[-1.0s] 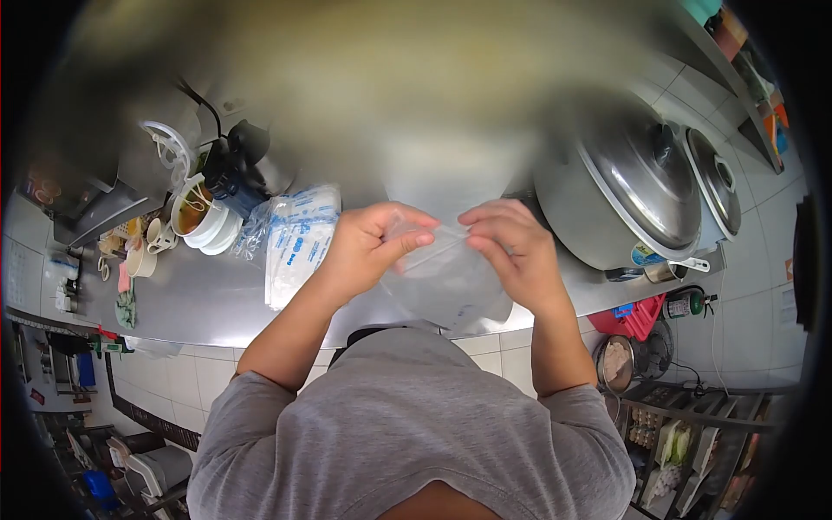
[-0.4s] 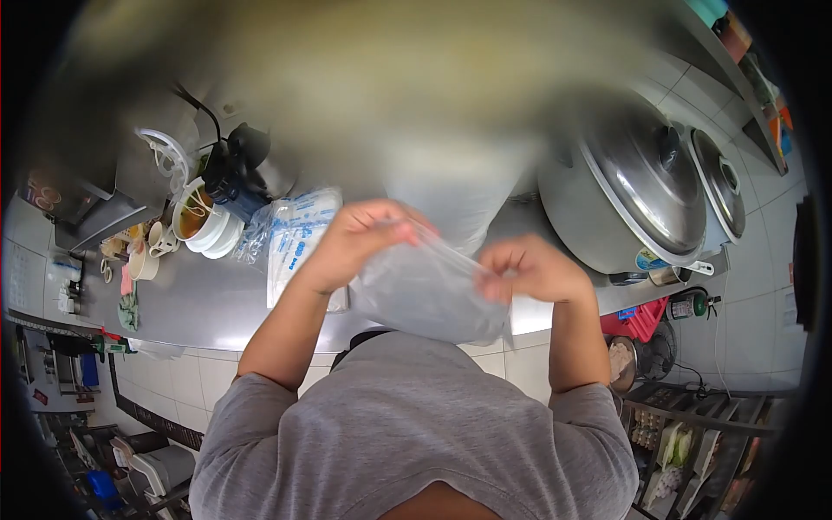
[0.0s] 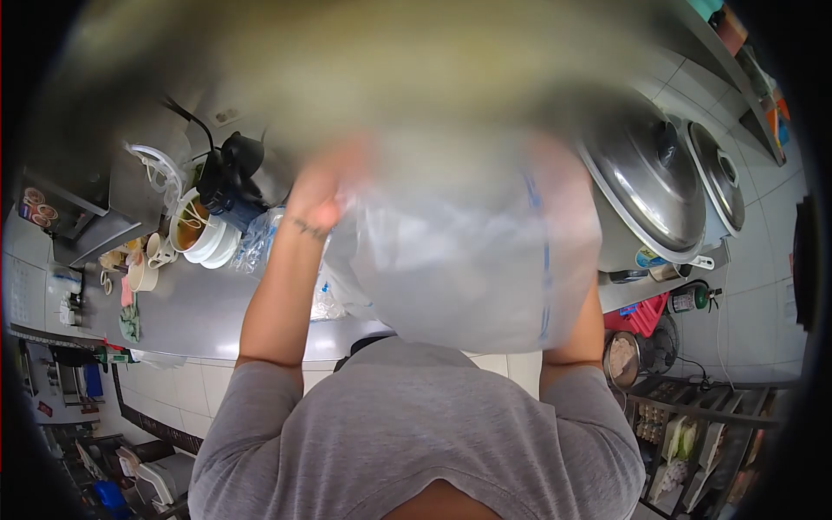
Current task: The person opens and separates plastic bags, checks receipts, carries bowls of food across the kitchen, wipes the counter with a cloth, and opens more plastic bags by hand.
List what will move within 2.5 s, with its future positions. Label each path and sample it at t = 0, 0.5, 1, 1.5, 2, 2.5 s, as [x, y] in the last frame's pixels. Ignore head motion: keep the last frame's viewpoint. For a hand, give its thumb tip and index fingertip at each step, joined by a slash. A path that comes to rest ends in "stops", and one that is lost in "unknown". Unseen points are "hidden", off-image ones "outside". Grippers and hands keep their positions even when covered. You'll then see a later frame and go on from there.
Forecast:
translucent plastic bag with blue print: [462, 257] [446, 194] [446, 194] [446, 194] hidden hidden
translucent plastic bag with blue print: hidden [385, 304] [430, 291] [436, 279] [454, 258] [454, 207]
left hand: [363, 151]/[372, 159] [393, 226]/[391, 227] [421, 267]/[416, 255] [385, 212]/[376, 231] [365, 149]/[372, 163] [405, 210]/[406, 210]
right hand: [539, 167]/[527, 165] [482, 233]/[498, 219] [458, 253]/[464, 250] [504, 289]/[492, 278] [544, 142]/[535, 143] [478, 201]/[479, 194]

